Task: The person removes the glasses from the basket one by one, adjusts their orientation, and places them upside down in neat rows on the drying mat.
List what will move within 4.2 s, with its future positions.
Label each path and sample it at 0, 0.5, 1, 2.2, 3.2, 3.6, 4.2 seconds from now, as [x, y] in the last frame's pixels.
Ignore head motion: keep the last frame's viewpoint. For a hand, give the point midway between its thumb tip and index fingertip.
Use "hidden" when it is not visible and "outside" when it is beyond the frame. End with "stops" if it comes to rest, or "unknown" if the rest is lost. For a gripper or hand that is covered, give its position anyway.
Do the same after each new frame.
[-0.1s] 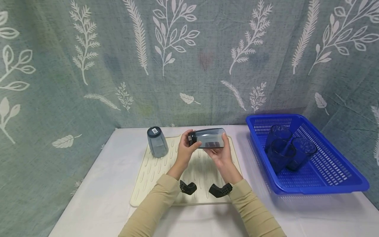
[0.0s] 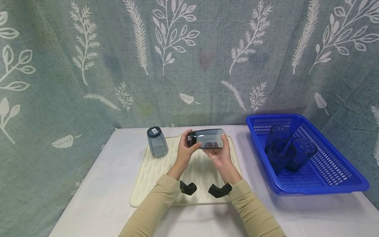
translucent blue-gray drinking glass: [206, 139] [205, 139] [201, 135] [185, 133] [187, 136] [186, 140] [187, 141]
left hand: [190, 135] [189, 134] [186, 130] [176, 121] [182, 124] [181, 127] [183, 129]
right hand: [212, 135] [210, 137] [208, 139] [205, 135] [205, 136] [205, 139] [208, 141]

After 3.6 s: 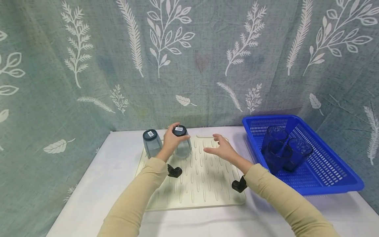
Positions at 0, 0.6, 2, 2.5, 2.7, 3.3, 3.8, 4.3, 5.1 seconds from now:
right hand: [202, 141] [204, 143] [221, 121] [234, 116] [239, 115] [257, 116] [268, 118] [278, 123] [288, 133]

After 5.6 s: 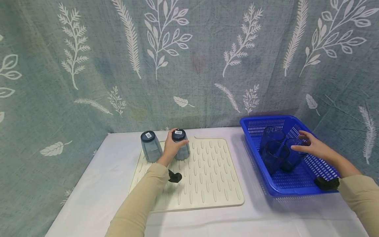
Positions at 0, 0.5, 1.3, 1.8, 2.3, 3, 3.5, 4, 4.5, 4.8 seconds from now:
translucent blue-gray drinking glass: [295, 154] [295, 154] [294, 154] [294, 153] [295, 151] [301, 144] [304, 136] [303, 127] [293, 123] [284, 123]
left hand: [175, 134] [175, 134] [175, 134] [175, 133] [175, 133] [175, 133] [173, 131] [175, 126] [180, 124] [183, 123]
right hand: [288, 139] [288, 144] [287, 147] [287, 147] [289, 143] [296, 134] [301, 124] [303, 113] [294, 108] [285, 109]

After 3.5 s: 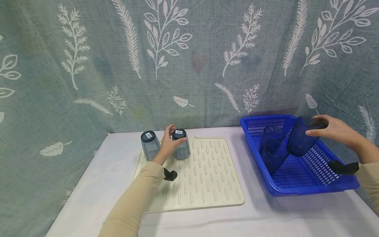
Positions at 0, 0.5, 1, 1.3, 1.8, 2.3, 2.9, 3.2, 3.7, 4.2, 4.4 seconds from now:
translucent blue-gray drinking glass: [304, 136] [303, 127] [293, 122] [285, 123] [270, 121] [253, 124] [238, 130] [233, 131] [228, 135] [224, 137] [223, 137]
left hand: [173, 130] [175, 126] [180, 123] [183, 123] [190, 127] [192, 131] [195, 132] [197, 133] [199, 136] [200, 137] [202, 138]
right hand: [301, 123] [303, 113] [294, 108] [286, 109] [273, 109] [259, 113] [245, 121] [240, 124] [235, 127] [230, 129] [229, 130]

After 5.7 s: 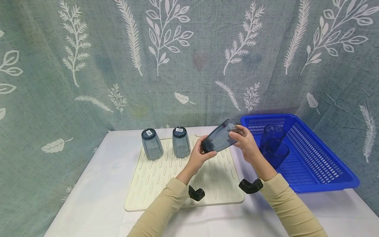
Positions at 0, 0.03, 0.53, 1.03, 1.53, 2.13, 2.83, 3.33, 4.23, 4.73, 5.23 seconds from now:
translucent blue-gray drinking glass: [220, 137] [220, 137] [219, 137] [216, 136] [214, 136] [212, 137] [207, 144] [207, 146] [209, 142] stops
left hand: [205, 143] [205, 143] [203, 141] [199, 139] [195, 134] [191, 130] [193, 133] [196, 134] [205, 131] stops
right hand: [225, 130] [225, 130] [224, 131] [224, 132] [223, 135] [220, 140] [218, 143] [222, 141] [247, 137] [261, 138] [275, 140]

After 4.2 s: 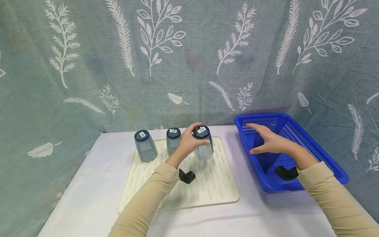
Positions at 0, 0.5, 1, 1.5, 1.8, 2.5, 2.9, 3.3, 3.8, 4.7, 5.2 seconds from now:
translucent blue-gray drinking glass: [267, 159] [267, 159] [267, 159] [267, 159] [267, 159] [267, 159] [267, 159] [267, 159] [270, 155] [270, 154] [271, 150]
right hand: [240, 138] [255, 138] [268, 140] [269, 142] [268, 141] [266, 144] [266, 146] [264, 148] [262, 147] [260, 146] [263, 143]

